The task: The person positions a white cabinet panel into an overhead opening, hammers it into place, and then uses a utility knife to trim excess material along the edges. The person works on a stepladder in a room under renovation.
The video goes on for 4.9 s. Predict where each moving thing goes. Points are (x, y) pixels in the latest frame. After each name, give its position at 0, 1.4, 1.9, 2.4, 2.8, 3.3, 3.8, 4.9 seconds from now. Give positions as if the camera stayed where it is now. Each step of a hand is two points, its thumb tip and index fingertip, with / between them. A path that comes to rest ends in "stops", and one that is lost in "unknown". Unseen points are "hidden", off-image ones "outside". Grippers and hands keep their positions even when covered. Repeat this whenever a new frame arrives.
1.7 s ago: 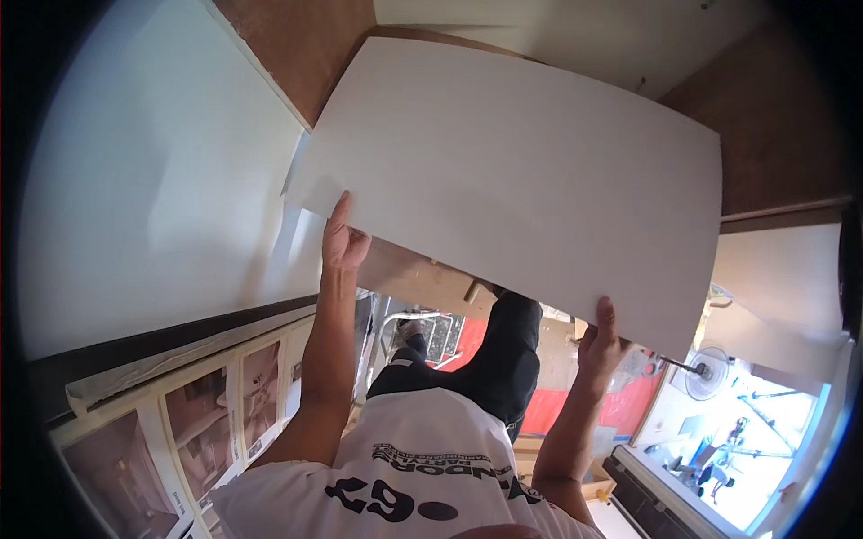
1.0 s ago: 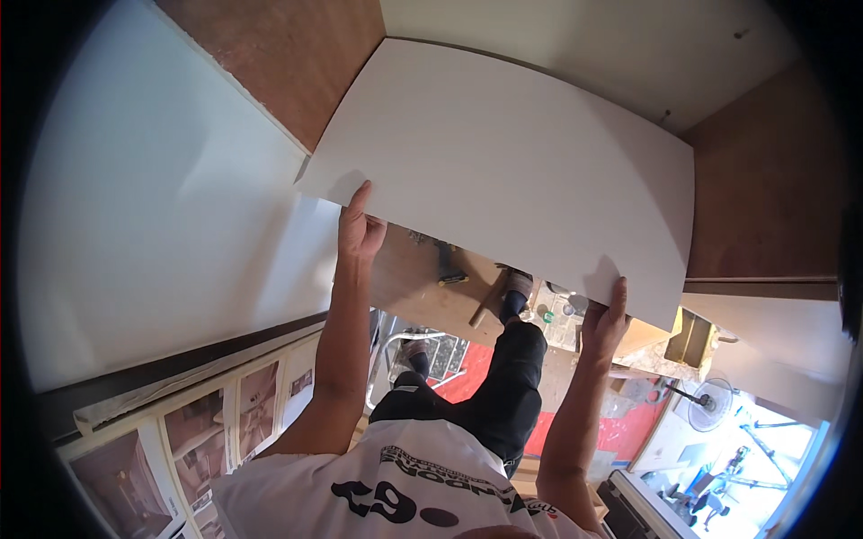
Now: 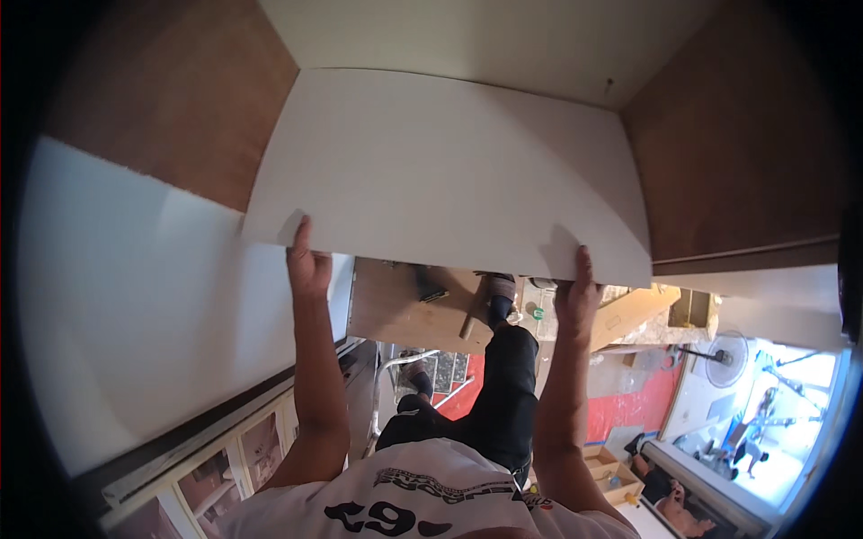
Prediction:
white laminate panel: (452, 175) (435, 166) (460, 170) (474, 163) (448, 183) (439, 166) (449, 179) (459, 168)
left hand: (304, 221)/(304, 210) (313, 215)/(306, 206) (312, 212)/(307, 205) (325, 228)/(319, 219) (310, 226)/(308, 215) (305, 237)/(301, 225) (274, 240)/(273, 225) (296, 212)/(298, 200)
right hand: (585, 249)/(587, 234) (576, 250)/(576, 243) (580, 251)/(580, 247) (636, 277)/(650, 263) (601, 272)/(610, 259) (632, 278)/(640, 262) (586, 285)/(576, 272) (580, 252)/(573, 250)

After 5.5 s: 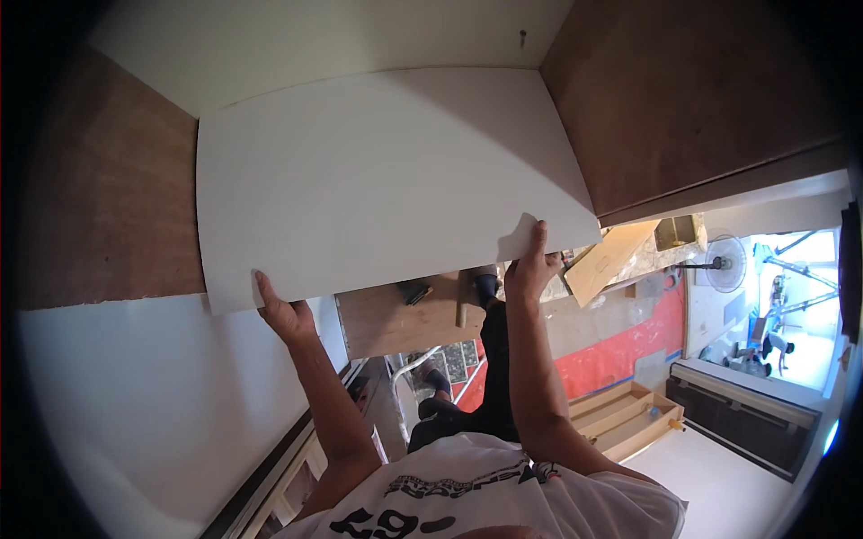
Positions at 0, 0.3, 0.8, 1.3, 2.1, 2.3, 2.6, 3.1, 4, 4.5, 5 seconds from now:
white laminate panel: (391, 178) (394, 180) (397, 182) (397, 181) (377, 187) (384, 181) (406, 177) (410, 177) (408, 180) (381, 183) (371, 186)
left hand: (260, 272)/(258, 261) (261, 277)/(257, 266) (259, 272)/(256, 260) (263, 271)/(258, 263) (265, 267)/(263, 265) (264, 272)/(267, 268) (258, 266)/(261, 262) (248, 274)/(250, 271) (247, 275)/(257, 273) (256, 270)/(275, 267) (257, 270)/(272, 266)
right hand: (546, 222)/(538, 220) (545, 228)/(537, 226) (541, 221)/(535, 218) (546, 220)/(541, 217) (550, 222)/(537, 220) (542, 223)/(535, 228) (539, 221)/(537, 220) (530, 225)/(525, 223) (566, 194)/(574, 178) (559, 192)/(575, 183) (560, 202)/(580, 185)

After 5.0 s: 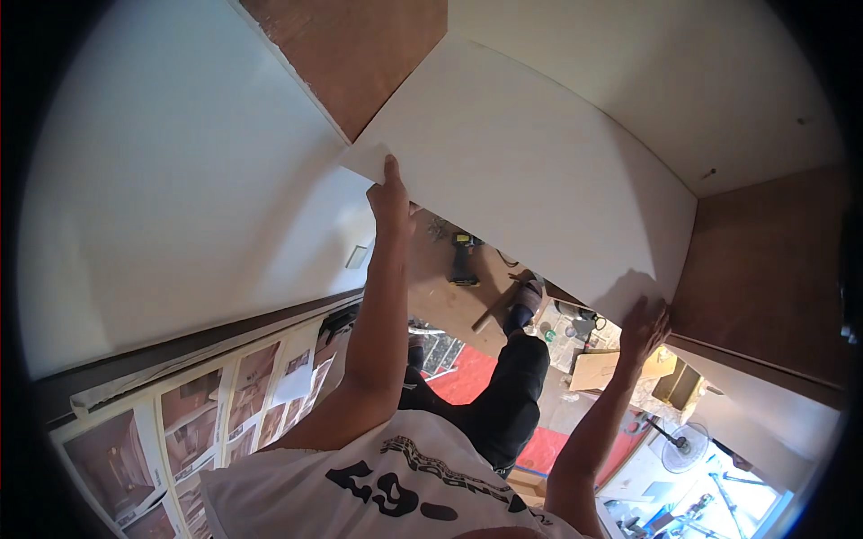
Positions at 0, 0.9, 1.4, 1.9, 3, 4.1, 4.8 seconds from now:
white laminate panel: (533, 175) (551, 188) (539, 174) stops
round white rag: hidden hidden hidden hidden hidden (655, 290) (590, 124)
left hand: (393, 157)/(403, 164) (374, 146)/(373, 145) (373, 145)/(368, 126) (414, 143)/(411, 108) (356, 156)/(355, 135) (407, 126)/(406, 102) (421, 140)/(411, 109)
right hand: (642, 299)/(661, 299) (646, 330)/(640, 318) (635, 328)/(645, 323) (643, 257)/(665, 250) (531, 329)/(540, 332) (643, 269)/(660, 269) (575, 120)/(585, 108)

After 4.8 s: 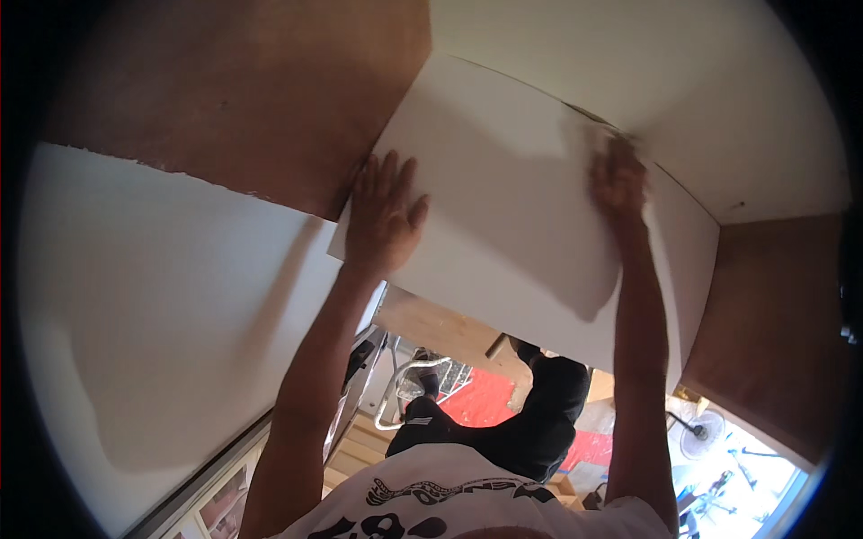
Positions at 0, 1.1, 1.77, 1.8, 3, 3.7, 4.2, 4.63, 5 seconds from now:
round white rag: (610, 146) (477, 64) (437, 146) (419, 162) (622, 295) stops
wooden-handled claw hammer: (496, 346) (496, 346) (496, 346) (496, 346) (496, 346) (521, 330) (504, 311) (520, 337) (562, 456)
left hand: (424, 199)/(409, 160) (438, 196)/(422, 155) (345, 272)/(336, 247) (332, 281)/(326, 258) (463, 178)/(447, 136) (452, 174)/(429, 136) unknown
right hand: (599, 153)/(609, 137) (448, 74)/(457, 57) (390, 152)/(395, 126) (377, 175)/(381, 148) (599, 263)/(634, 262) (507, 358)/(508, 359) (485, 339)/(491, 337) (507, 358)/(506, 360) (546, 489)/(553, 478)

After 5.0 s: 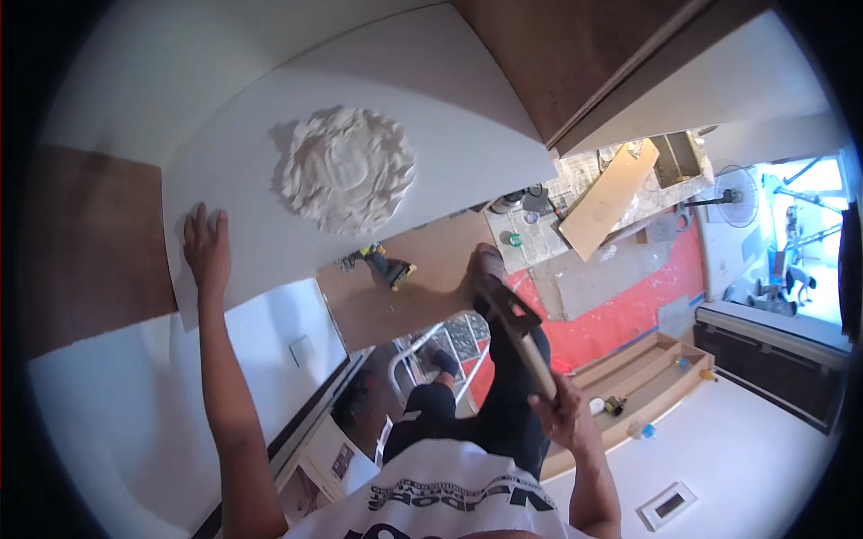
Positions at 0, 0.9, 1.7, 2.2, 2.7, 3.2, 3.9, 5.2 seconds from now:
wooden-handled claw hammer: (527, 346) (581, 183) (532, 78) (503, 25) (317, 56) (220, 112) (186, 147) (200, 224)
right hand: (536, 396)/(539, 377) (576, 241)/(587, 248) (518, 112)/(534, 125) (498, 76)/(507, 80) (334, 79)/(353, 70) (232, 130)/(249, 119) (189, 178)/(205, 165) (211, 263)/(226, 250)

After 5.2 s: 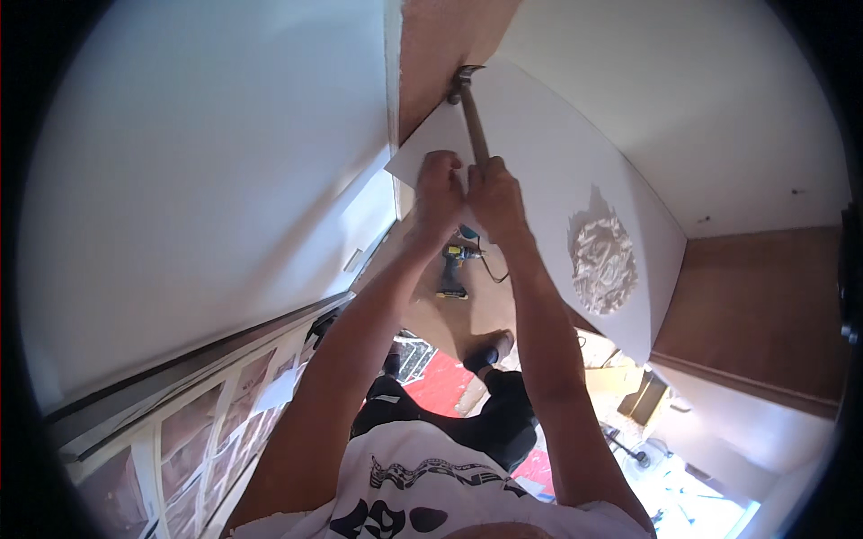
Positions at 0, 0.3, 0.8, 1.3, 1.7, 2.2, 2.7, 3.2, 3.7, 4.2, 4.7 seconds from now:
round white rag: (603, 261) (603, 261) (603, 261) (603, 261) (603, 261) (603, 261) (615, 343) (541, 232) (456, 119) hidden hidden
wooden-handled claw hammer: (473, 124) (439, 165) (422, 188) (433, 186) (447, 197) (569, 329) (522, 468) (535, 400) (533, 365) (546, 344) (549, 338)
left hand: (452, 172)/(457, 165) (393, 241)/(391, 235) (388, 387)/(384, 382) (360, 381)/(358, 372) (365, 383)/(361, 374) (523, 272)/(520, 247) (624, 344)/(646, 314) (554, 231)/(563, 195) (461, 125)/(454, 101) (523, 105)/(518, 82) (566, 106)/(563, 85)
right hand: (473, 168)/(486, 177) (434, 221)/(450, 225) (422, 248)/(440, 245) (427, 243)/(446, 242) (442, 250)/(457, 250) (533, 375)/(544, 371) (490, 485)/(490, 486) (513, 413)/(507, 413) (511, 371)/(516, 370) (524, 360)/(535, 355) (546, 353)/(555, 350)

